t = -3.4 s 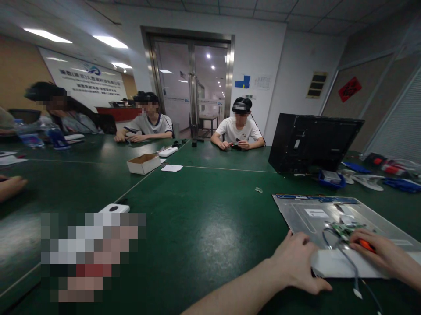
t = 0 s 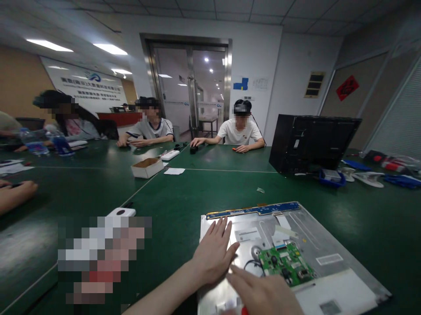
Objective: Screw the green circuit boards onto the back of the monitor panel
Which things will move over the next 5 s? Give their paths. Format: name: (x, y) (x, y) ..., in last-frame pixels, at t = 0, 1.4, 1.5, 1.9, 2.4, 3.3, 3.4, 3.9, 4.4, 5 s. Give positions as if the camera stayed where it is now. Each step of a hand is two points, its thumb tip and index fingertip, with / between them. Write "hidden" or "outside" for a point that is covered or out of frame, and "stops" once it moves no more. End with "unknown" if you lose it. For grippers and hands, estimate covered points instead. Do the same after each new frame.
silver monitor panel: (280, 261) (230, 257) stops
green circuit board: (285, 265) (235, 273) stops
orange and black screwdriver: (245, 311) (289, 254) (283, 247) (266, 240) (269, 239) (270, 235) (269, 234) (268, 235) (266, 232) (221, 234)
left hand: (238, 242)/(234, 224) (205, 225)/(202, 229) (208, 227)/(206, 230) (212, 234)/(214, 237) (204, 265)/(208, 262) (208, 272)/(207, 270) (210, 264)/(207, 263) (213, 237)/(212, 239) (224, 247)/(224, 253) (209, 238)/(211, 239)
right hand: (233, 301)/(233, 272) (280, 252)/(277, 246) (274, 248)/(270, 241) (261, 262)/(257, 245) (264, 245)/(260, 246) (262, 240)/(262, 245) (262, 239)/(261, 244) (262, 238)/(260, 244) (259, 236)/(257, 241) (212, 243)/(211, 235)

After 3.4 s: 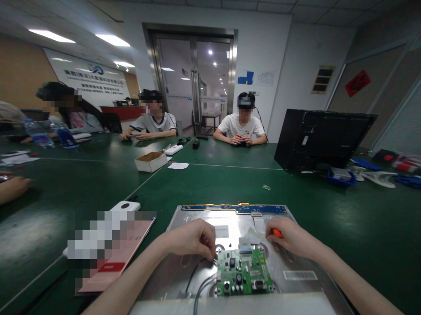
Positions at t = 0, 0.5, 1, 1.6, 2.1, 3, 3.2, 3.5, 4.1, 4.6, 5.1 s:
green circuit board: (243, 272) (243, 272) (243, 272) (243, 272) (236, 276) (236, 238) (237, 239) (238, 266) (238, 276) (243, 273) (243, 273)
orange and black screwdriver: (277, 233) (276, 233) (274, 231) (226, 230) (247, 285) (250, 234) (250, 235) (252, 258) (244, 270) (254, 245) (269, 216)
left hand: (216, 262)/(213, 261) (219, 234)/(217, 235) (230, 245)/(230, 251) (215, 234)/(217, 236) (218, 234)/(218, 236) (215, 234)/(216, 236) (215, 233)/(216, 236) (217, 235)/(217, 236) (216, 234)/(217, 235) (215, 236)/(216, 234) (211, 235)/(211, 236)
right hand: (270, 238)/(269, 243) (269, 237)/(268, 243) (267, 234)/(264, 239) (218, 239)/(217, 231) (235, 303)/(232, 272) (242, 229)/(240, 232) (241, 232)/(241, 235) (244, 278)/(247, 262) (239, 300)/(230, 263) (242, 253)/(229, 240) (261, 194)/(253, 199)

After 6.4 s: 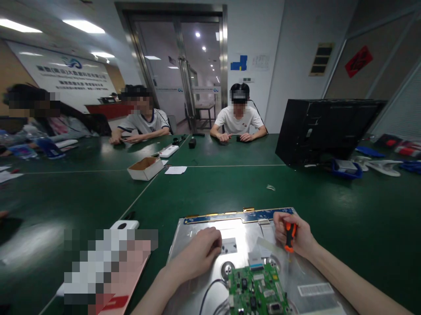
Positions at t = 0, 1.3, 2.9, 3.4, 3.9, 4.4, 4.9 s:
orange and black screwdriver: (289, 243) (287, 245) hidden (272, 220) (251, 233) (255, 240) (255, 242)
left hand: (216, 249)/(218, 251) (221, 240)/(220, 248) (231, 274)/(235, 280) stops
right hand: (282, 219)/(272, 218) (283, 221)/(282, 231) unknown

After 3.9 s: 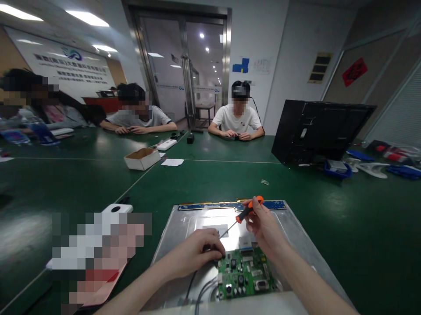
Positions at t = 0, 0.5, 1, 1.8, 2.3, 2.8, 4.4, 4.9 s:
orange and black screwdriver: (241, 216) (246, 224) (246, 225) (245, 221) (249, 215) (244, 230) stops
right hand: (253, 197)/(244, 206) (250, 198)/(244, 203) (248, 199)/(244, 204) (251, 197)/(249, 200) (252, 195)/(254, 196) (248, 233)/(249, 227) unknown

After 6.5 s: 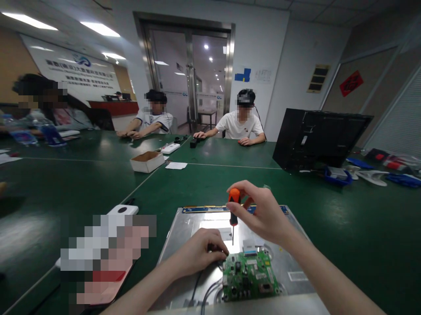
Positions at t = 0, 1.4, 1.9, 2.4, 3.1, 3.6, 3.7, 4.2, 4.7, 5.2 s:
orange and black screwdriver: (234, 217) (227, 228) (229, 233) (232, 232) stops
right hand: (227, 203)/(229, 198) (223, 236)/(216, 223) (227, 233)/(220, 224) (233, 232)/(226, 225) (235, 231)/(228, 223) (235, 235)/(229, 226) (236, 236)/(229, 227) (231, 239)/(231, 229) (230, 235)/(229, 228) (231, 231)/(231, 228)

